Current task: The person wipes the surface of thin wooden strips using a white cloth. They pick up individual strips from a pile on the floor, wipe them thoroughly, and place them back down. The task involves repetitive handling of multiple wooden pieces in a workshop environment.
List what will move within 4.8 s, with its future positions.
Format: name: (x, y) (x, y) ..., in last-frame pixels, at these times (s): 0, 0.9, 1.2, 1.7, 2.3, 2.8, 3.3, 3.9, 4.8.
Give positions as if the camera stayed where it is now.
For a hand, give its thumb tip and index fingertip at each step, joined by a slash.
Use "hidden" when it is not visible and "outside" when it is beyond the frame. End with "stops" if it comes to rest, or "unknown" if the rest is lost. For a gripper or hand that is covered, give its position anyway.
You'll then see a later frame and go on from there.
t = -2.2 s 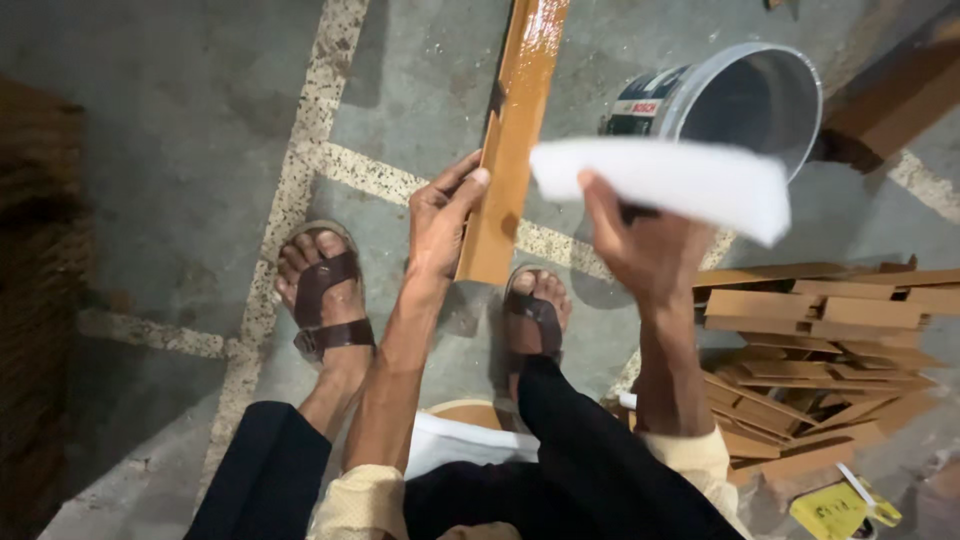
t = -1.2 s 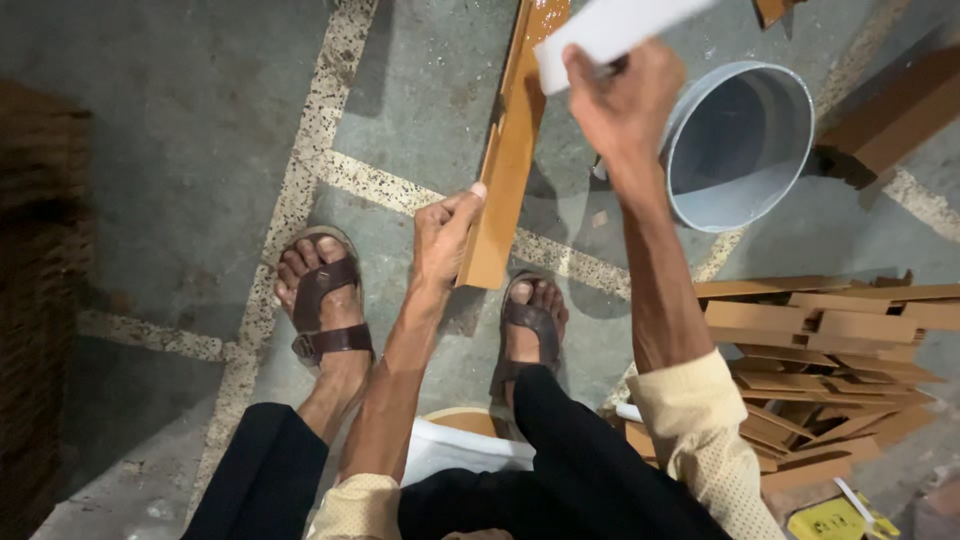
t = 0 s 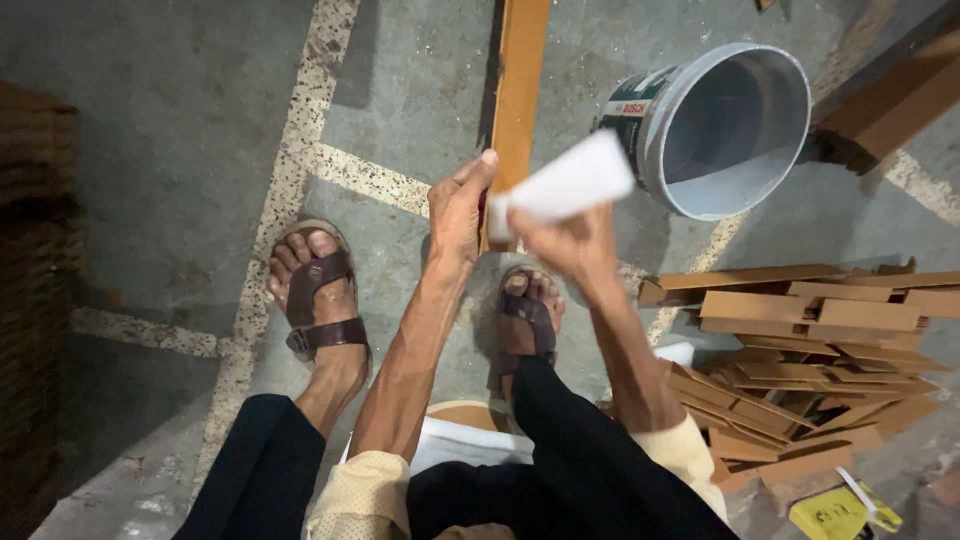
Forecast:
white foam wiping pad: (567, 185) (585, 237) (590, 90) (569, 240) (591, 261) (559, 279) (547, 253) (531, 286) (530, 300)
notched brown angled strip: (518, 102) (515, 107) (510, 104) (516, 106) (517, 106) (510, 101) (505, 97) (498, 95) (493, 95)
left hand: (488, 160)/(505, 161) (482, 168)/(506, 182) (476, 172)/(500, 179) (480, 170)/(502, 176) (478, 167)/(504, 170) (475, 161)/(497, 164) (476, 155)/(497, 156) (472, 154)/(493, 158) (467, 155)/(486, 156)
right hand: (517, 213)/(526, 194) (536, 247)/(547, 224) (554, 92)/(564, 71) (539, 240)/(543, 229) (542, 259)/(556, 254) (542, 273)/(536, 240) (536, 244)/(527, 215) (532, 260)/(508, 242) (524, 276)/(504, 258)

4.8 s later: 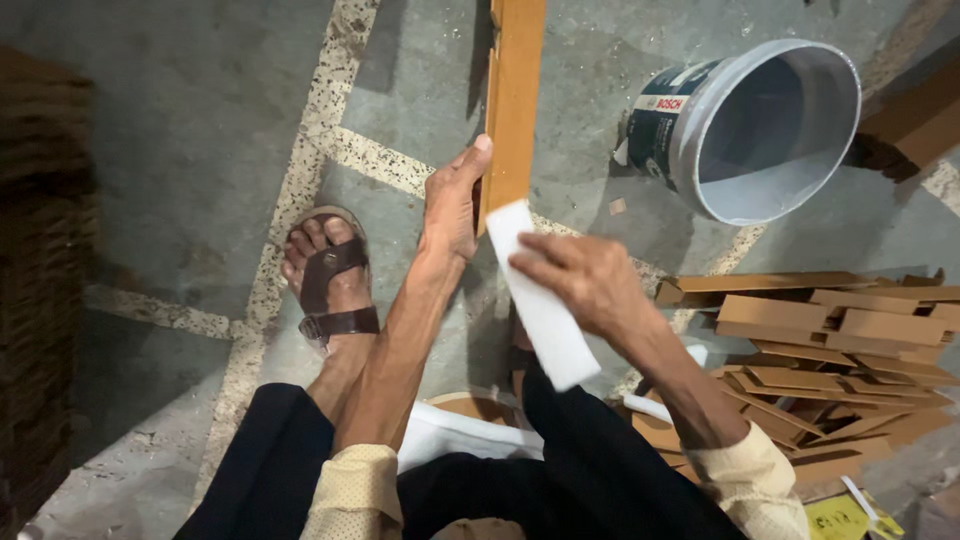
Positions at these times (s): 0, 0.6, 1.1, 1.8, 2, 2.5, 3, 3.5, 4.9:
white foam wiping pad: (542, 297) (588, 277) (575, 302) (885, 187) (807, 140) (886, 139) (864, 169) (923, 223) (741, 312)
notched brown angled strip: (513, 81) (510, 84) (512, 82) (451, 199) (411, 155) (446, 118) (520, 110) (596, 108) (679, 130)
left hand: (483, 144)/(502, 145) (481, 143)/(507, 148) (479, 140)/(501, 139) (344, 197)/(354, 176) (227, 167)/(279, 134) (237, 173)/(293, 90) (392, 173)/(412, 148) (535, 196)/(487, 83) (657, 216)/(602, 85)
right hand: (537, 272)/(517, 253) (556, 249)/(540, 228) (541, 290)/(535, 265) (813, 175)/(836, 165) (769, 142)/(804, 123) (840, 155)/(858, 144) (849, 180)/(826, 185) (878, 239)/(906, 207) (687, 285)/(786, 252)

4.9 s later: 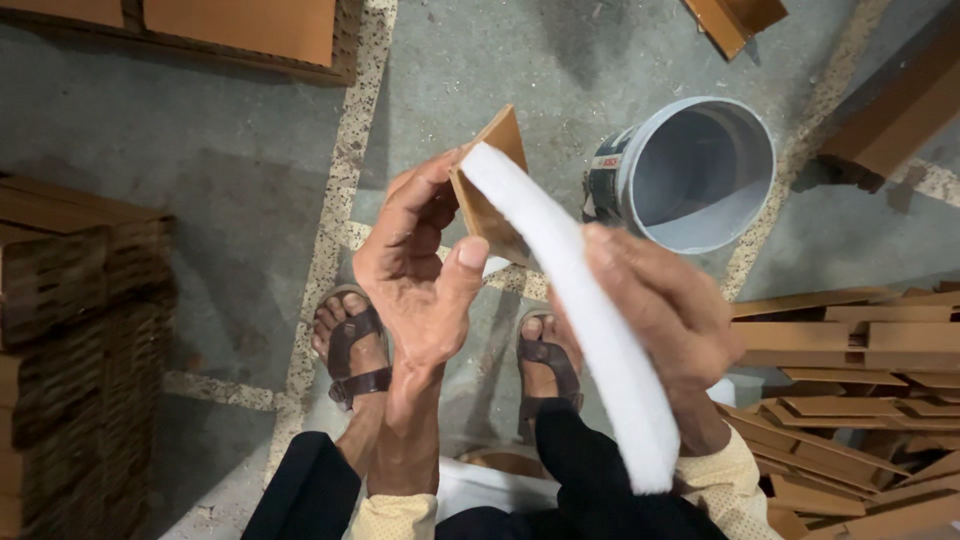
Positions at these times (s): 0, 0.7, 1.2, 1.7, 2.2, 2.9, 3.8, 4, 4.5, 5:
white foam wiping pad: (588, 300) (650, 263) (567, 302) (625, 282) (615, 290) (615, 296) (720, 246) (630, 318) (658, 284) (680, 321)
notched brown angled strip: (495, 183) (505, 182) (503, 171) (500, 179) (495, 180) (507, 177) (520, 175) (515, 183) (510, 181) (509, 177)
left hand: (480, 240)/(449, 165) (490, 235)/(467, 173) (489, 228)/(466, 161) (488, 236)/(469, 165) (483, 231)/(467, 164) (484, 232)/(472, 162) (497, 239)/(482, 167) (495, 233)/(478, 162) (498, 230)/(483, 162) (482, 210)/(472, 146)
right hand: (555, 288)/(595, 249) (609, 236)/(617, 234) (546, 284)/(570, 260) (582, 258)/(599, 238) (579, 266)/(590, 246) (570, 264)/(585, 248) (659, 225)/(649, 236) (626, 264)/(639, 267) (596, 263)/(607, 238) (608, 273)/(632, 264)

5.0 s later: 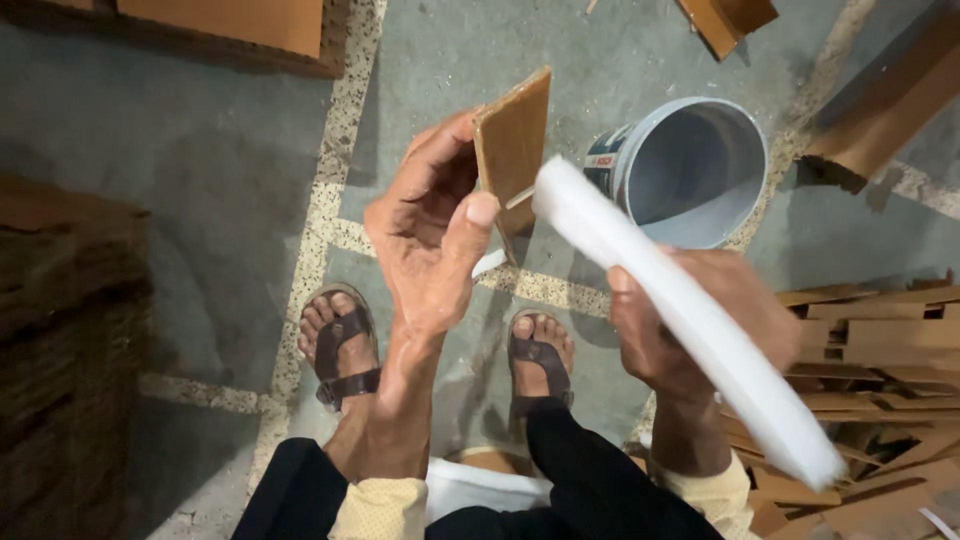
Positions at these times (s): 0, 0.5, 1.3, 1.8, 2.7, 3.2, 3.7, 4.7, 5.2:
white foam wiping pad: (682, 307) (587, 239) (542, 65) (502, 53) (461, 41) (505, 95) (445, 42) (476, 96) (576, 91)
notched brown angled strip: (513, 162) (502, 104) (462, 166) (458, 161) (458, 162) (453, 161) (458, 160) (452, 161) (448, 158)
left hand: (487, 195)/(474, 130) (479, 155)/(470, 102) (453, 235)/(484, 238) (440, 254)/(466, 256) (451, 256)/(469, 256) (448, 253)/(463, 256) (453, 249)/(462, 262) (451, 246)/(465, 249) (450, 239)/(454, 246)
right hand: (610, 261)/(635, 251) (559, 219)/(573, 206) (509, 80)/(518, 54) unknown

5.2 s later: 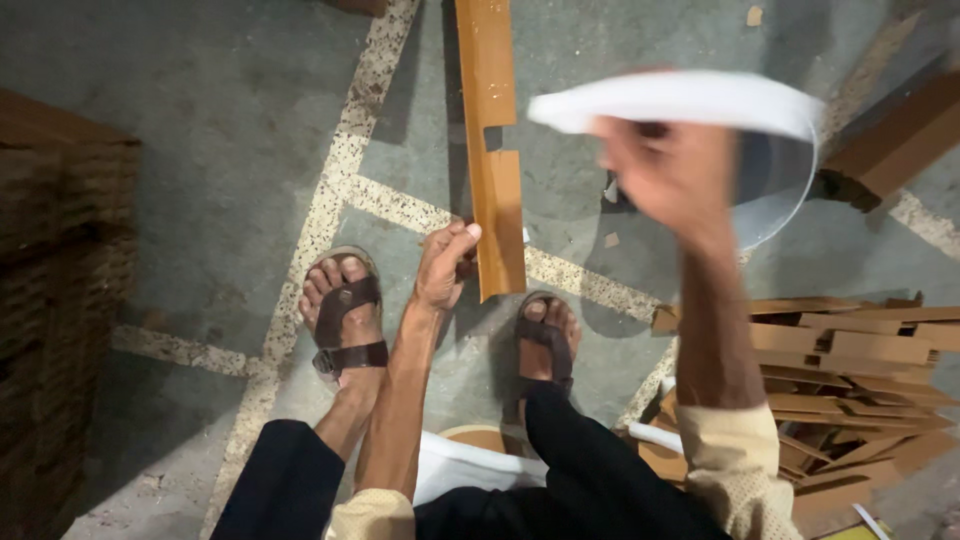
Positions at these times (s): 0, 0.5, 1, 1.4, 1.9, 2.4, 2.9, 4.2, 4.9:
white foam wiping pad: (675, 102) (763, 175) (881, 189) (789, 222) (581, 229) (577, 194) (586, 176) (579, 310) (590, 326)
notched brown angled strip: (489, 138) (506, 134) (554, 149) (558, 158) (542, 154) (535, 155) (535, 155) (528, 152) (521, 151)
left hand: (475, 225)/(477, 233) (477, 234)/(475, 191) (510, 240)/(505, 189) (515, 240)/(529, 224) (510, 243)/(518, 233) (508, 245)/(514, 236) (509, 244)/(516, 235) (500, 223)/(511, 216) (493, 224)/(500, 213)
right hand: (605, 127)/(610, 107) (723, 185)/(733, 165) (823, 193)/(822, 194) (761, 240)/(756, 252) (561, 236)/(567, 210) (578, 190)/(589, 161) (562, 170)/(570, 159) (547, 315)/(546, 291) (553, 316)/(553, 286)

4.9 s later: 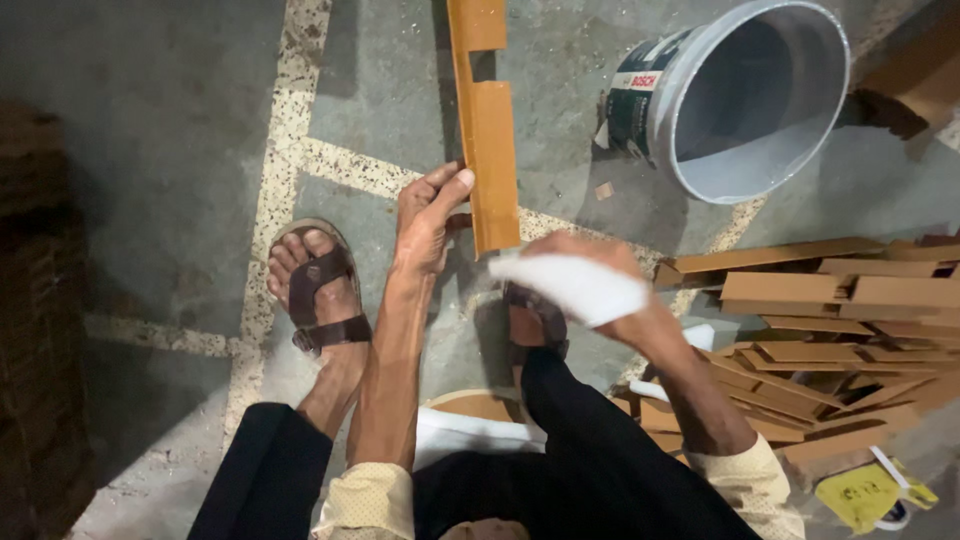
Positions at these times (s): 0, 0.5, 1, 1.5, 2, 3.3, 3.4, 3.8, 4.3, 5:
white foam wiping pad: (573, 285) (563, 111) (645, 300) (721, 405) (761, 319) outside outside outside (815, 242) (941, 253)
notched brown angled strip: (483, 90) (473, 94) (501, 97) (593, 108) outside stops
notched brown angled strip: hidden hidden hidden hidden hidden (815, 389) (814, 367) (810, 285) (678, 26) (547, 107)
left hand: (466, 178)/(477, 164) (453, 181)/(468, 170) (479, 193)/(460, 140) (529, 189)/(524, 130) outside (739, 368)/(756, 352) (720, 350)/(734, 337) (718, 276)/(727, 240) (716, 231)/(686, 143) (486, 151)/(576, 118)
right hand: (533, 277)/(529, 245) (546, 132)/(537, 120) (601, 288)/(592, 272) (680, 375)/(682, 355) (762, 304)/(791, 293) outside outside (842, 284)/outside (678, 328)/(910, 174) (906, 237)/outside

